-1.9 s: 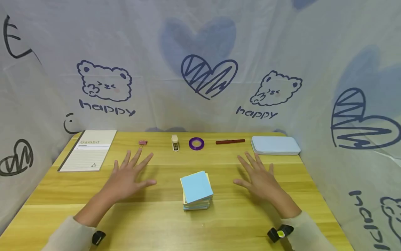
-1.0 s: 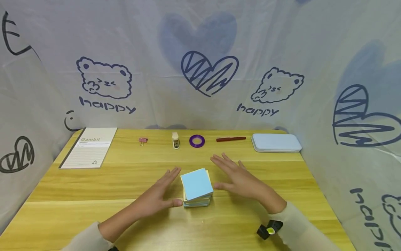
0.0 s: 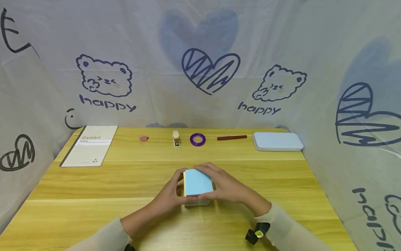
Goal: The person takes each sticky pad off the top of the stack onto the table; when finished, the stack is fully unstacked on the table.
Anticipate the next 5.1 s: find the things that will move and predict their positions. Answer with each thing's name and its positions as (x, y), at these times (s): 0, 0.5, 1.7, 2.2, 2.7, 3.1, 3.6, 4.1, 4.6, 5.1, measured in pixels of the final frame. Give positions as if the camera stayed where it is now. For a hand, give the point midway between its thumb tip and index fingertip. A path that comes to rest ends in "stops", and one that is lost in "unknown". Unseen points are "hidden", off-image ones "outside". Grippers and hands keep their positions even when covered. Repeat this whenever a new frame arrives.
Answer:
blue sticky pad: (199, 182) (202, 179) (224, 160) stops
right hand: (194, 179) (197, 176) (219, 158) (219, 159) (218, 157) (212, 161) (201, 176) (195, 179) (195, 178) (198, 177)

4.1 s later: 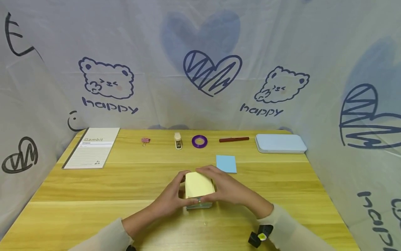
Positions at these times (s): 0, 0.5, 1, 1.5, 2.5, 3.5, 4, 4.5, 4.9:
yellow sticky pad: (200, 185) (200, 184) (202, 183) (224, 176) (250, 164) stops
right hand: (197, 181) (197, 180) (200, 179) (220, 172) (246, 162) (237, 160) (219, 169) (203, 179) (200, 181)

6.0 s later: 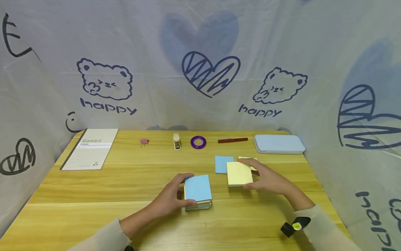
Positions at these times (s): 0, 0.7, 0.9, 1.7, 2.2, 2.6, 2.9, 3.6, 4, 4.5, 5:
yellow sticky pad: (239, 173) (272, 165) stops
blue sticky pad: (198, 188) (198, 188) (198, 188) (198, 188) (198, 188) (198, 188) (198, 188) (197, 189) (199, 189) (215, 185) (225, 188)
right hand: (237, 170) (267, 164) (268, 164) (266, 164) (263, 162) (245, 167) (223, 175) (196, 185) (197, 185) (212, 182) (221, 183)

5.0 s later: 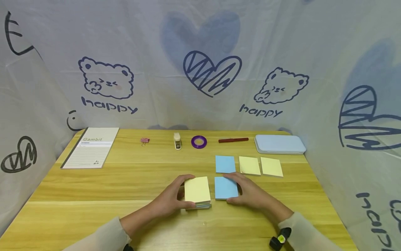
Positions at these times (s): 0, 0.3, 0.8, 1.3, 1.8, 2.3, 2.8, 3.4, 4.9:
yellow sticky pad: (197, 189) (197, 189) (197, 189) (197, 189) (197, 189) (197, 190) (198, 190) (221, 188) (254, 189)
right hand: (221, 183) (222, 184) (222, 185) (222, 181) (210, 178) (195, 186) (195, 186) (216, 184) (242, 184)

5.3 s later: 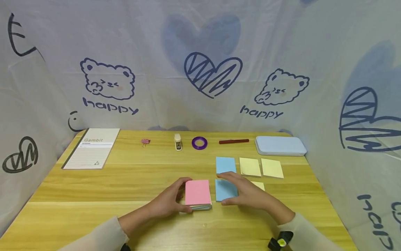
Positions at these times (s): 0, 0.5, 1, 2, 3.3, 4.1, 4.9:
pink sticky pad: (198, 192) (198, 192) (201, 192) (271, 191) (278, 194) stops
yellow sticky pad: hidden hidden hidden (199, 194) (199, 194) (199, 194) (207, 195)
right hand: (217, 185) (196, 190) (198, 188) (263, 187) (265, 188) (209, 186) (204, 192)

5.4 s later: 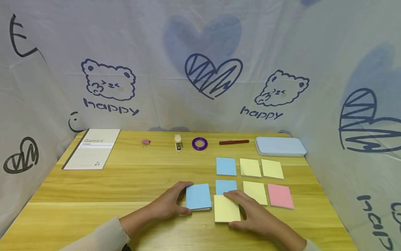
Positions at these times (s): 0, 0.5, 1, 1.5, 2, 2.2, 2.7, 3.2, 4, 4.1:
yellow sticky pad: (227, 208) (228, 221) stops
blue sticky pad: (199, 196) (199, 196) (199, 196) (199, 196) (199, 197) (199, 197) (219, 198) (254, 215) (257, 223) (257, 223)
right hand: (223, 204) (224, 217) (221, 211) (203, 192) (198, 193) (197, 192) (217, 195) (247, 210) (248, 212) (243, 207)

